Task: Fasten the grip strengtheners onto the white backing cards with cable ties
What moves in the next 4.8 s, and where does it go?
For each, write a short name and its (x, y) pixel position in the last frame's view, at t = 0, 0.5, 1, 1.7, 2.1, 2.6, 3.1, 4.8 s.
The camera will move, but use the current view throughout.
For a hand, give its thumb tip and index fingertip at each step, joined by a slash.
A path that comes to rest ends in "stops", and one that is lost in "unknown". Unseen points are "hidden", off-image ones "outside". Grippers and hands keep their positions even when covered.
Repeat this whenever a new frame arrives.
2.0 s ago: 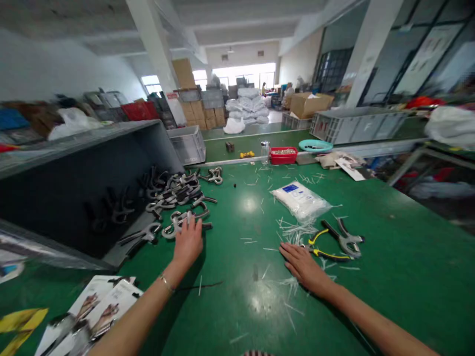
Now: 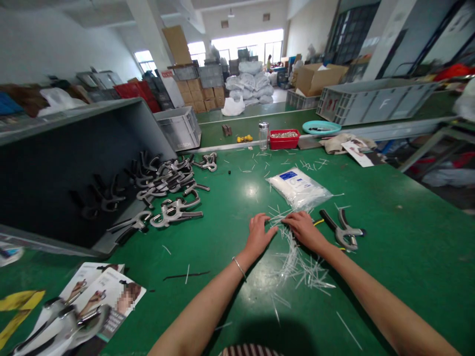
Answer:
large gray plastic crate: (76, 175) (76, 175) (76, 175) (76, 175) (76, 175) (76, 175) (79, 176) (63, 181)
left hand: (276, 229)/(273, 220) (269, 220)/(270, 218) (187, 262)/(181, 247) (294, 287)/(282, 253) (249, 281)/(249, 258) (143, 216)/(137, 205) (29, 140)/(31, 141) unknown
right hand: (290, 225)/(281, 222) (294, 225)/(291, 227) (243, 294)/(230, 288) (287, 266)/(277, 259) (258, 273)/(252, 267) (224, 241)/(221, 241) (214, 223)/(213, 222) (228, 286)/(222, 287)

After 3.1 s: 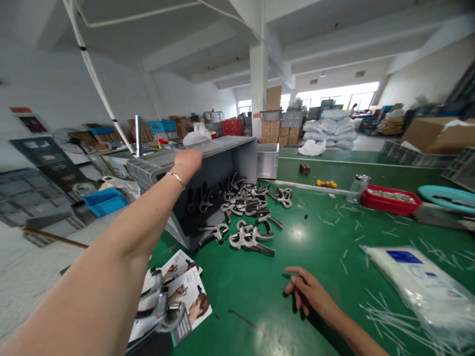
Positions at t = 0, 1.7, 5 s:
right hand: (290, 274)/(284, 270) outside (392, 306)/(393, 313)

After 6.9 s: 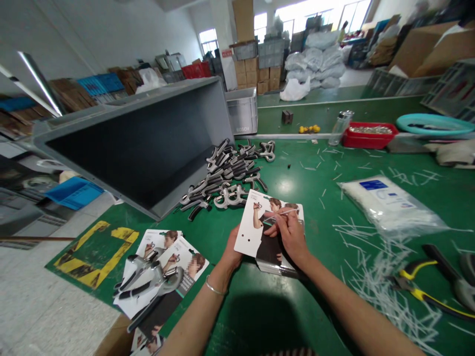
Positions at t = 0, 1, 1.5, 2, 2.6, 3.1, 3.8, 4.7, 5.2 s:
printed white backing card: (260, 227) (260, 230) (261, 229) (260, 229) (263, 230) (269, 234) (282, 260) (290, 262) (304, 267)
white cable tie: (279, 215) (268, 223) (265, 224) (263, 224) (269, 220) hidden hidden hidden hidden
white cable tie: hidden hidden hidden hidden hidden hidden (321, 226) (295, 247) (294, 228)
left hand: (256, 230)/(257, 224) (260, 234)/(257, 239) (251, 231)/(251, 224) (253, 233)/(252, 237) (258, 233)/(252, 222) (261, 237)/(260, 229) (271, 233)/(272, 229) (276, 236)/(278, 229) (277, 240)/(274, 236)
right hand: (276, 216)/(275, 215) (267, 224)/(265, 224) (269, 224)/(260, 225) (269, 226)/(260, 225) (274, 220)/(271, 223) (367, 240)/(368, 242) (308, 225)/(306, 223) (293, 241)/(286, 238) (292, 232)/(291, 232)

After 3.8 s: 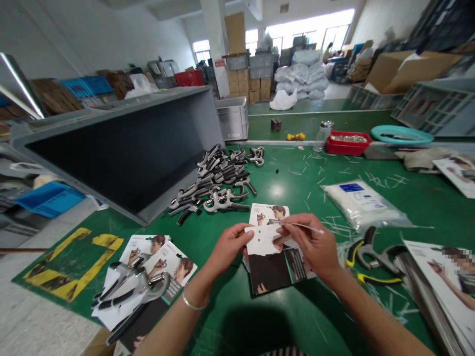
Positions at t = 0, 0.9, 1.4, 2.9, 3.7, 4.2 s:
gray and black grip strengthener: (244, 183) (244, 183) (244, 183) (244, 183) (244, 183) (273, 176)
printed white backing card: (267, 259) (274, 261) (287, 265) (275, 252) (265, 237) (267, 238)
white cable tie: (301, 225) (278, 246) (277, 228) (261, 230) (256, 255) (259, 253)
left hand: (256, 233)/(258, 231) (261, 236)/(264, 230) (262, 241)/(260, 237) (253, 231)/(255, 223) (253, 258)/(252, 243) (225, 240)/(226, 236)
right hand: (289, 224)/(288, 223) (277, 240)/(269, 238) (275, 232)/(275, 232) (260, 238)/(261, 229) (257, 188)/(257, 187) (280, 186)/(282, 188)

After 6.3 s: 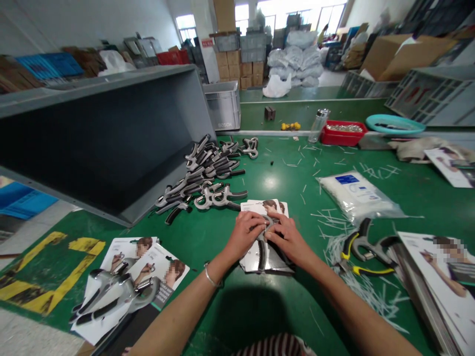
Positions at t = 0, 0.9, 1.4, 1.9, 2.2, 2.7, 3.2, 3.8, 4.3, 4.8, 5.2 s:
yellow-handled cutting pliers: (353, 259) (353, 259) (353, 259) (353, 259) (353, 259) (353, 259) (353, 259) (353, 259) (356, 258) (343, 239) (299, 240)
gray and black grip strengthener: (266, 238) (263, 233) (262, 231) (262, 234) (261, 235) (263, 232) (265, 230) (271, 229) (252, 237) (271, 234) (270, 235)
printed white backing card: (266, 241) (265, 240) (264, 238) (264, 239) (264, 241) (265, 238) (265, 237) (269, 239) (251, 241) (268, 239) (270, 237)
white cable tie: hidden hidden hidden hidden (256, 253) (260, 249) (259, 252) (258, 253) (234, 250) hidden hidden
left hand: (266, 225)/(270, 224) (265, 227)/(266, 232) (258, 257)/(248, 240) (245, 253)/(251, 248) (251, 253)/(257, 250) (255, 250)/(257, 249) (258, 252)/(260, 255) (260, 261)/(257, 250) (231, 241)/(229, 235) (261, 246)/(259, 237) (286, 264)/(288, 267)
right hand: (267, 233)/(266, 238) (270, 229)/(267, 225) (272, 242)/(268, 244) (263, 251)/(261, 254) (263, 252)/(261, 255) (266, 251)/(268, 255) (262, 252)/(266, 256) (263, 253)/(263, 255) (369, 272)/(363, 265) (364, 249)/(346, 248) (320, 245)/(302, 247)

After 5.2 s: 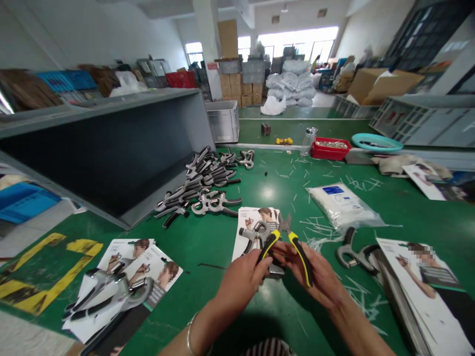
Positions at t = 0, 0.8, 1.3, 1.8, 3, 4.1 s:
yellow-handled cutting pliers: (284, 241) (307, 235) (273, 228) (269, 226) (277, 239) (301, 260)
gray and black grip strengthener: (257, 235) (255, 238) (253, 230) (251, 229) (241, 227) (153, 279)
printed white backing card: (256, 237) (255, 242) (252, 238) (251, 237) (243, 232) (162, 268)
left hand: (269, 261)/(271, 265) (244, 240)/(240, 230) (241, 225)/(243, 220) (240, 225)/(242, 221) (222, 226)/(227, 219) (237, 241)/(238, 241)
right hand: (297, 243)/(283, 245) (299, 241)/(291, 233) (284, 219)/(258, 211) (277, 228)/(266, 219) (279, 245)/(265, 230) (340, 249)/(331, 246)

